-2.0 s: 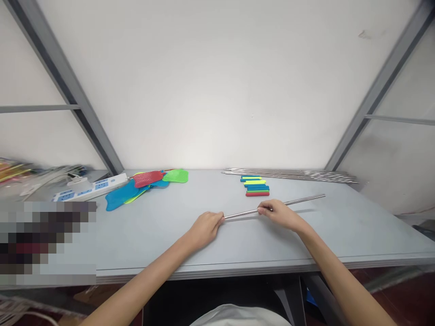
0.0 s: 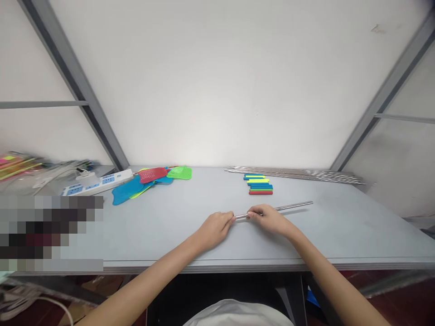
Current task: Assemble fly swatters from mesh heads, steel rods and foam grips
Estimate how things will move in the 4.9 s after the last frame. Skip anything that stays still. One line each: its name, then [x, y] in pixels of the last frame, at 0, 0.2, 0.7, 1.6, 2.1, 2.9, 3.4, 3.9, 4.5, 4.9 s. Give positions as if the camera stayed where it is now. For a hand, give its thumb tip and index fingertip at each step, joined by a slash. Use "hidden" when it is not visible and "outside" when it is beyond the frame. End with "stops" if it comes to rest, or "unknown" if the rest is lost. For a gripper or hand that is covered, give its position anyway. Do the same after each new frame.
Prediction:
left hand: [235, 218]/[232, 228] [234, 218]/[230, 227] [234, 220]/[229, 228] [235, 222]/[231, 227] [232, 221]/[226, 227] [233, 222]/[228, 229] [234, 220]/[229, 228] [204, 234]/[211, 225] [191, 236]/[200, 230] [222, 227]/[220, 211]

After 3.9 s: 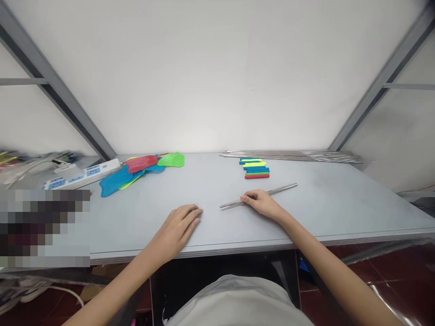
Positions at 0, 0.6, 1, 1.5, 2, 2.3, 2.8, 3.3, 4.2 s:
left hand: [198, 222]/[205, 212] [185, 224]/[194, 217] [216, 213]/[215, 197] [242, 266]/[252, 236] [211, 209]/[215, 212] [203, 194]/[212, 197] [225, 207]/[227, 199] [261, 306]/[259, 318] [227, 197]/[231, 199]

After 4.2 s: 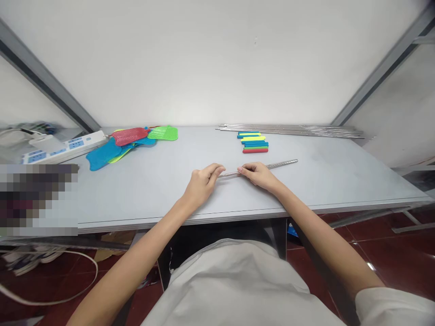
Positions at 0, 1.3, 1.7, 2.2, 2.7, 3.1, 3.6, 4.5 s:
telescopic steel rod: [258, 168] [255, 166] [261, 156] [281, 163] [282, 160] [287, 161] [286, 161] [271, 165]
left hand: [222, 169]/[226, 171] [221, 175]/[223, 181] [219, 171]/[223, 179] [233, 184]/[234, 189] [230, 183]/[227, 192] [229, 185]/[227, 194] stops
right hand: [241, 168]/[242, 178] [286, 145]/[291, 140] [291, 142]/[288, 142] [334, 140]/[339, 142] [346, 130]/[341, 145] [365, 127]/[345, 147] [361, 125]/[335, 150] [327, 138]/[308, 158]

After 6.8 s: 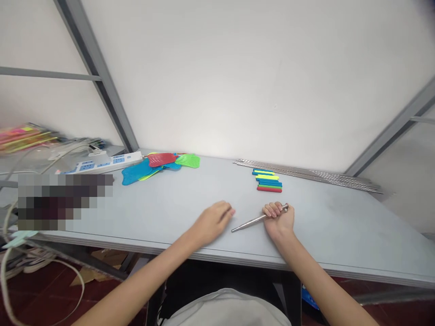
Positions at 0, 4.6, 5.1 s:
left hand: [231, 211]/[228, 217] [87, 206]/[77, 191] [214, 224]/[218, 210]

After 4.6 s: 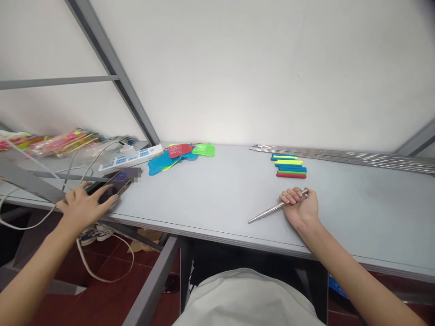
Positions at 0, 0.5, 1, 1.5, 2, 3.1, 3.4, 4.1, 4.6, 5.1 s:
telescopic steel rod: [278, 206] [278, 206] [275, 204] [274, 202] [272, 204] [275, 212] [277, 211] [273, 214] [271, 212] [271, 212]
left hand: [123, 193]/[114, 181] [230, 210]/[234, 196] [252, 216]/[251, 220] [253, 219]/[251, 216] [251, 215]/[249, 218] [250, 223]/[247, 234] stops
right hand: [303, 187]/[303, 198] [303, 187]/[302, 197] [302, 187]/[300, 196] [301, 188]/[300, 196] [298, 189]/[300, 196] [307, 195]/[307, 207] [313, 192]/[310, 207] [313, 196]/[302, 212] [306, 192]/[300, 207] [306, 189]/[300, 205]

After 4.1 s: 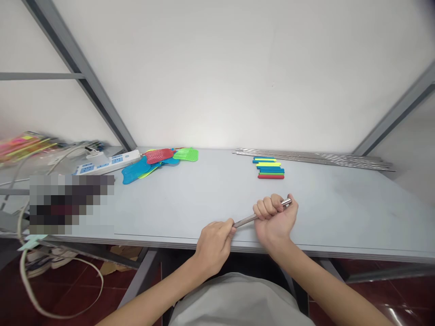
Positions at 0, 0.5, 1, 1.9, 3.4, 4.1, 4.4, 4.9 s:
right hand: [289, 196]/[281, 212] [283, 193]/[279, 208] stops

